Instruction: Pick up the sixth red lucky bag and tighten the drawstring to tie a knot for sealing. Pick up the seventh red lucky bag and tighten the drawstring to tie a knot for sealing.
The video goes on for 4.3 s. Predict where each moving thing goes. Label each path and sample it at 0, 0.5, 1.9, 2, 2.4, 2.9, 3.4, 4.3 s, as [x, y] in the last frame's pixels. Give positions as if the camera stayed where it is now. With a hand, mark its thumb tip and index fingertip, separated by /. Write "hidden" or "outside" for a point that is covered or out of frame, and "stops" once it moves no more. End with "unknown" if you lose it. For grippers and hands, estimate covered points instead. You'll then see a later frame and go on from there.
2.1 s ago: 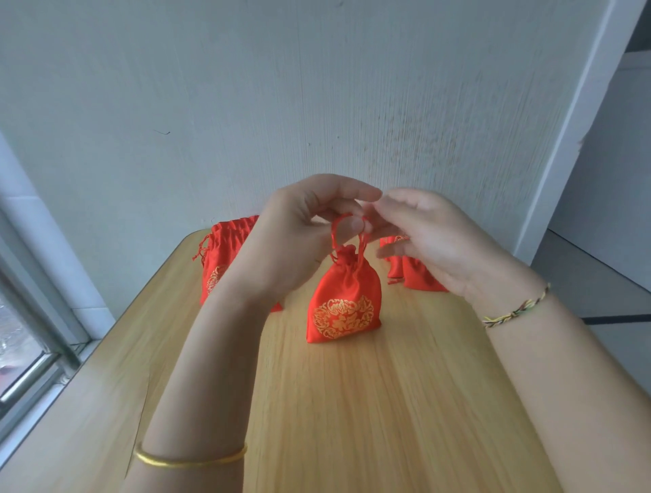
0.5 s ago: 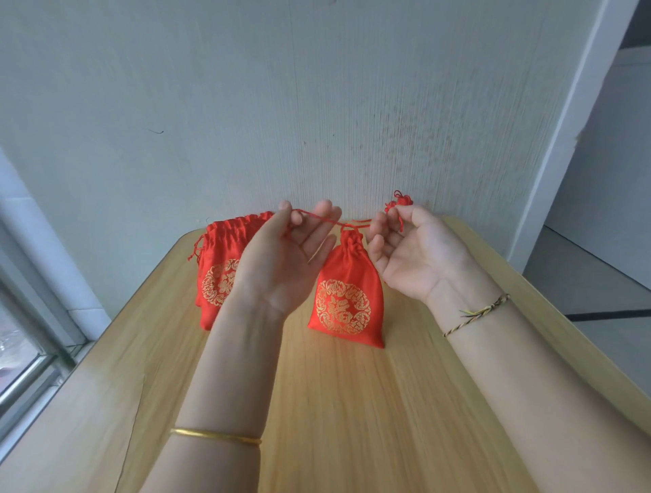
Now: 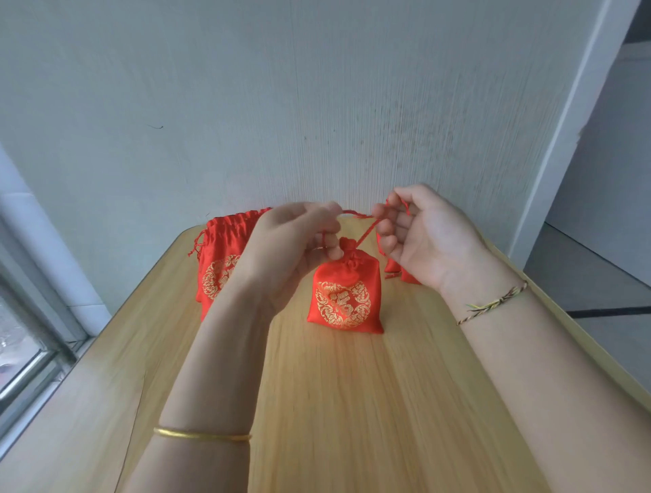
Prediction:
red drawstring lucky bag with gold emblem: [346, 293] [352, 298] [341, 284] [340, 281] [337, 275] [331, 279] [384, 267] [410, 254]
left hand: [337, 207]/[344, 216] [351, 219]/[357, 231] [352, 221]/[351, 209] [352, 221]/[352, 208] [326, 220]/[322, 226] [317, 218]/[320, 230] [324, 214]/[327, 209] [259, 261]/[252, 244]
right hand: [388, 193]/[392, 200] [376, 193]/[358, 210] [350, 222]/[351, 227] [347, 224]/[348, 226] [372, 216]/[376, 221] [372, 224]/[372, 232] [402, 250]/[407, 249] [389, 271]/[407, 276]

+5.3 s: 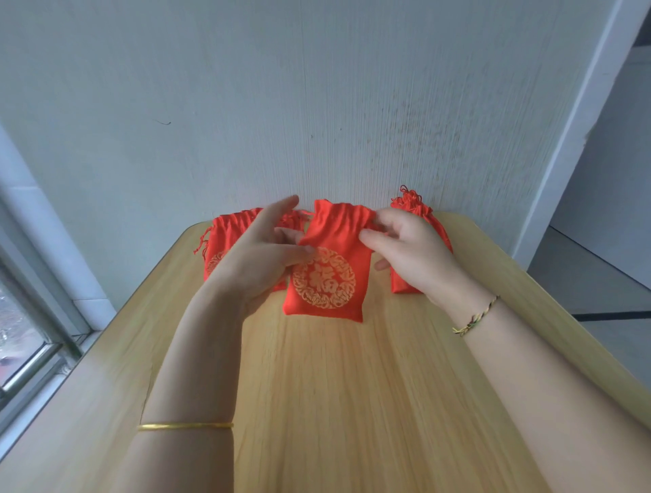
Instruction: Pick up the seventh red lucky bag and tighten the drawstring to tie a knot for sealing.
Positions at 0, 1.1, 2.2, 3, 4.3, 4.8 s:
red drawstring lucky bag with gold emblem: [329, 264] [331, 270] [338, 270] [335, 289] [337, 299] [347, 304]
left hand: [311, 254]/[303, 202] [282, 227]/[286, 227] [255, 214]/[261, 239] [299, 153]/[322, 171] [351, 217]/[371, 193] [344, 198]/[363, 187]
right hand: [358, 230]/[355, 228] [407, 219]/[389, 221] [422, 200]/[410, 221] [403, 164]/[392, 179] [370, 194]/[354, 210] [351, 208]/[349, 216]

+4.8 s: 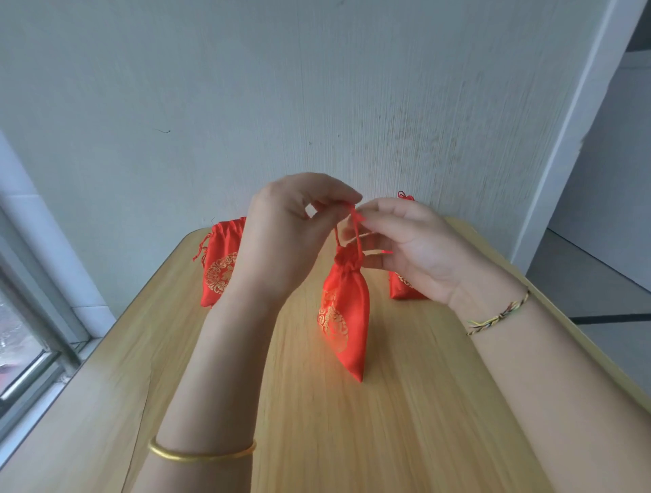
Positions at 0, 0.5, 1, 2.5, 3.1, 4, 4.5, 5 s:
red drawstring lucky bag with gold emblem: [344, 313] [345, 289] [344, 280] [338, 291] [355, 287] [357, 287] [351, 276] [425, 271]
left hand: [341, 206]/[360, 195] [319, 206]/[337, 214] [304, 189]/[317, 200] [330, 217]/[332, 213] [350, 205]/[359, 209] [338, 224]/[344, 233] [336, 217]/[346, 229] [363, 235]/[369, 243]
right hand: [348, 216]/[347, 224] [388, 185]/[393, 202] [389, 209]/[394, 221] [340, 231]/[336, 230] [356, 221]/[359, 230] [388, 227]/[390, 216] [346, 272]/[354, 269] [443, 252]/[445, 259]

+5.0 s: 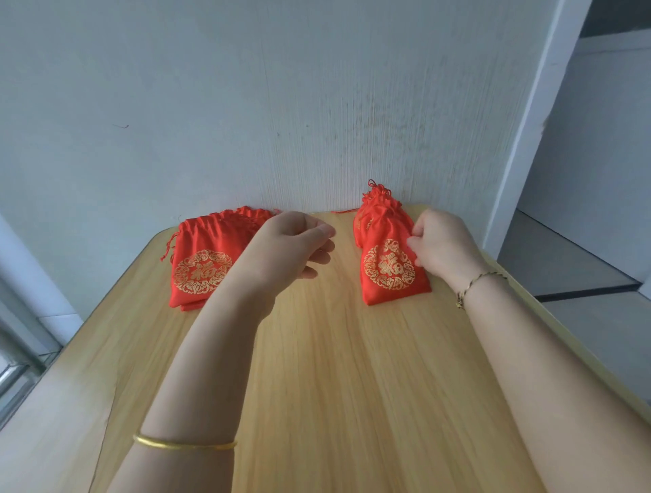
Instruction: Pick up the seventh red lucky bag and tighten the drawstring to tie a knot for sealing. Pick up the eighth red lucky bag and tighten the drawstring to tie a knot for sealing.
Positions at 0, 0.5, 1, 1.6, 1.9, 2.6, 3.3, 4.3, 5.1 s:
red drawstring lucky bag with gold emblem: [203, 264] [203, 264] [203, 264] [204, 257] [218, 238] [319, 324] [305, 288] [314, 281] [312, 272]
left hand: [328, 225]/[335, 233] [320, 227]/[327, 234] [262, 263]/[265, 268] [214, 289]/[220, 272] [246, 249]/[256, 242] [291, 280]/[270, 267] [286, 234]/[294, 230] [247, 235]/[261, 234] [225, 208]/[239, 237]
right hand: [414, 238]/[415, 246] [373, 288]/[388, 282] [351, 267]/[363, 270] [317, 278]/[328, 278] [325, 265]/[330, 268] [332, 284]/[328, 257] [349, 243]/[340, 248] [366, 198]/[362, 209] [375, 197]/[369, 210]

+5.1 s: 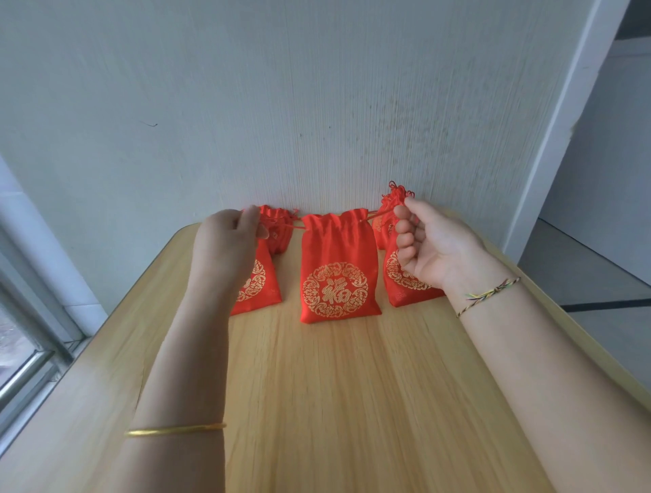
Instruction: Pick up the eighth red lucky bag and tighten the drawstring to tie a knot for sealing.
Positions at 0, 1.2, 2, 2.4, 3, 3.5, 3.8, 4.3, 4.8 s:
red drawstring lucky bag with gold emblem: [339, 271] [329, 298] [336, 297] [332, 294] [344, 297] [346, 293] [344, 289] [329, 284] [341, 296]
left hand: [251, 206]/[264, 235] [349, 196]/[354, 208] [327, 190]/[341, 188] [343, 212]/[352, 192] [332, 200]/[348, 188] [298, 188]/[321, 203] [277, 198]/[298, 229] [274, 177]/[288, 200] [349, 217]/[345, 230]
right hand: [400, 199]/[393, 212] [383, 137]/[360, 174] [353, 180]/[368, 209] [355, 215]/[355, 234] [345, 204]/[339, 213] [377, 200]/[373, 214] [383, 206]/[383, 220] [381, 224]/[382, 238] [352, 178]/[348, 198]

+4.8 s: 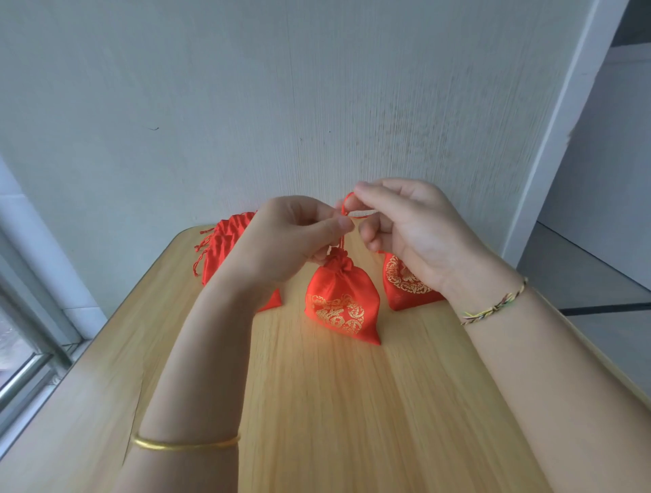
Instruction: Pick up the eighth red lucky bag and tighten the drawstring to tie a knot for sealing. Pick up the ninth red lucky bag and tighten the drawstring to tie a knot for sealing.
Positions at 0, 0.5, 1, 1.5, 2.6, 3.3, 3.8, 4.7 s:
red drawstring lucky bag with gold emblem: [342, 300] [335, 296] [330, 291] [342, 289] [331, 285] [416, 278] [420, 281] [418, 259]
red drawstring lucky bag with gold emblem: [218, 251] [218, 251] [218, 251] [218, 251] [218, 251] [218, 251] [218, 251] [287, 350]
left hand: [350, 221]/[346, 234] [326, 214]/[327, 219] [303, 208]/[304, 196] [335, 222]/[338, 212] [319, 220]/[323, 236] [347, 229]/[357, 238] [295, 264]/[298, 270] [273, 304]/[251, 300]
right hand: [352, 182]/[349, 203] [322, 238]/[338, 224] [327, 226]/[328, 234] [338, 223]/[341, 229] [383, 234]/[369, 229] [428, 258]/[430, 258] [431, 236]/[432, 218] [335, 270]/[341, 264]

